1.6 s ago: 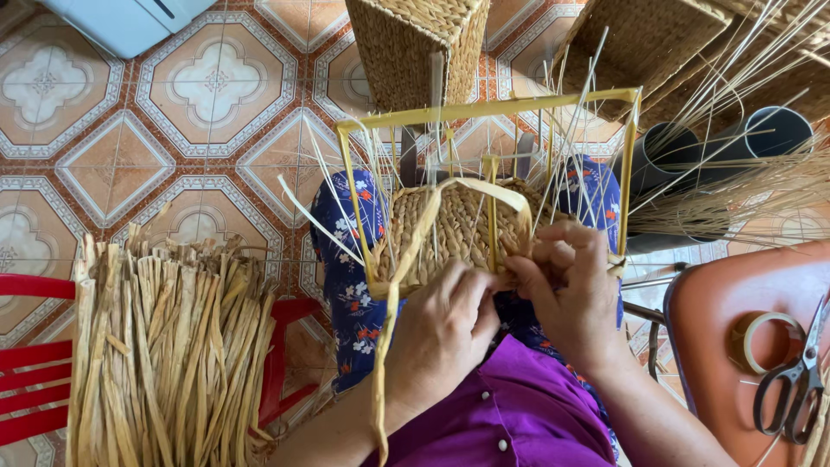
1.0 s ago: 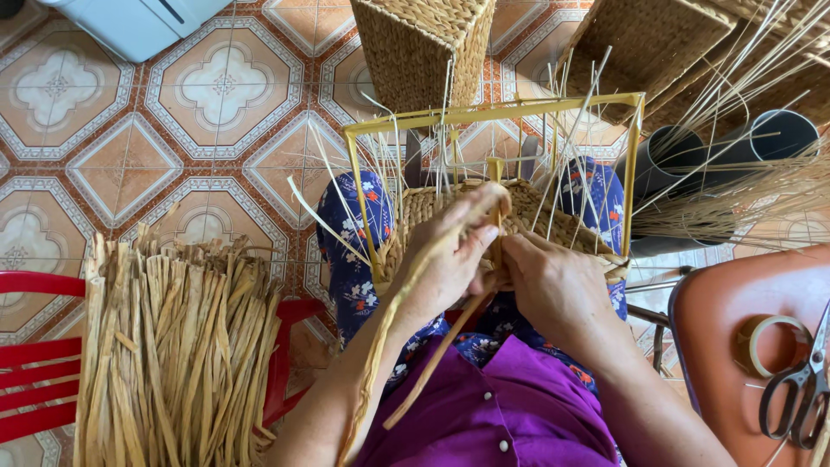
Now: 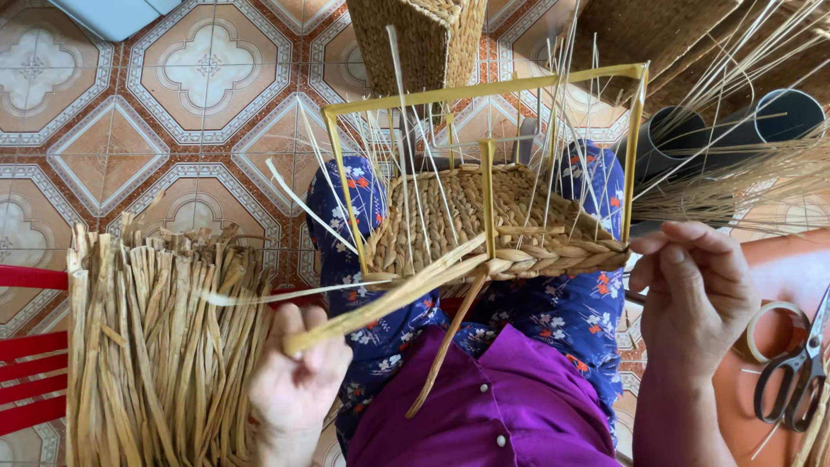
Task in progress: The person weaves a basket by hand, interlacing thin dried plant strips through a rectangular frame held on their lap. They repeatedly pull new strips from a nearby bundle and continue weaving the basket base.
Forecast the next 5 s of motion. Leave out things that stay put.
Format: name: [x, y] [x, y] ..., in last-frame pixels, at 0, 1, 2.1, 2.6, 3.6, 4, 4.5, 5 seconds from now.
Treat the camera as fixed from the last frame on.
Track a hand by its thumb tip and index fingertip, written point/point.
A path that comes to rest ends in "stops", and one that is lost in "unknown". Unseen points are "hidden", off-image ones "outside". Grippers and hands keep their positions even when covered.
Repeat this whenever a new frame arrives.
woven basket with yellow rectangular frame: [490, 195] [482, 204] [483, 200] [480, 203] [493, 202] [498, 182] [514, 178] [478, 206]
dried plant strip: hidden hidden hidden hidden hidden hidden [145, 338] [236, 368]
long dried weaving strand: [383, 305] [353, 325] [370, 332] [379, 298] [385, 285] [360, 287] stops
left hand: [306, 350]/[308, 343] [485, 306]/[460, 274] [471, 293]/[473, 255] [395, 261]/[434, 265] [397, 290]/[387, 282] [175, 306]/[160, 302] [151, 327]/[143, 332] [274, 366]/[255, 338]
right hand: [674, 247]/[669, 240] [510, 253]/[507, 202] [515, 256]/[504, 191] [471, 269]/[465, 247] [480, 254]/[478, 246] [637, 249]/[619, 248] [639, 253]/[628, 258] [491, 348]/[479, 288]

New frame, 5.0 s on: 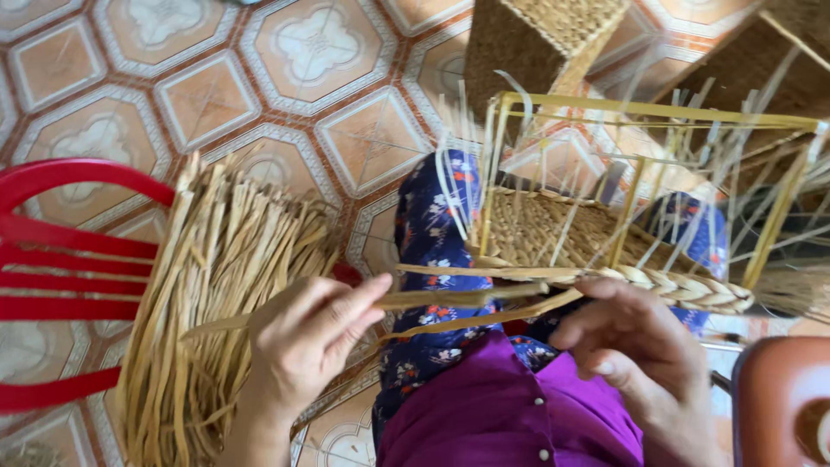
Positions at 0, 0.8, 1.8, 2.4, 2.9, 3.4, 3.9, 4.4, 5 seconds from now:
woven basket with yellow rectangular frame: [610, 221] [605, 205] [605, 205] [605, 205] [605, 205] [605, 205] [605, 205] [602, 200] [603, 207]
black-handled scissors: outside outside outside [803, 453] [757, 403] outside outside stops
dried plant strip: [350, 305] [587, 311] [576, 307] [568, 317] [564, 326] [497, 302] [420, 290] [425, 299] [379, 269]
long dried weaving strand: [480, 272] [480, 272] [480, 272] [480, 272] [480, 272] [480, 272] [480, 272] [465, 242] [456, 225]
left hand: [378, 314]/[378, 283] [596, 326]/[611, 297] [618, 308]/[625, 292] [645, 326]/[651, 308] [664, 339]/[672, 324] [560, 327]/[571, 307] [514, 319]/[515, 292] [559, 266]/[550, 253] [571, 271]/[559, 258]
right hand: [600, 357]/[595, 298] [723, 343]/[724, 326] [824, 462]/outside outside/[756, 408] [661, 453]/[689, 377] [810, 411]/outside outside [584, 262]/[590, 241] [587, 286]/[593, 274]

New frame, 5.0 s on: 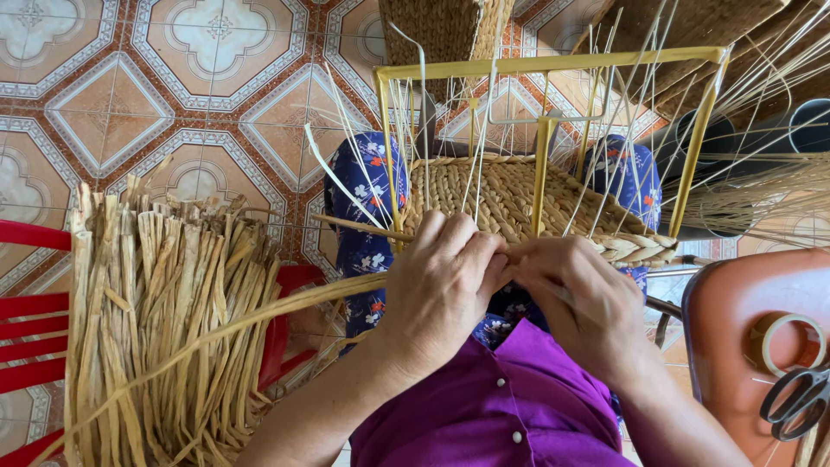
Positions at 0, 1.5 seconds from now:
dried plant strip: [305, 300] [377, 237]
left hand: [508, 259]/[492, 249] [464, 244]/[460, 220]
right hand: [525, 273]/[528, 261] [494, 251]/[498, 234]

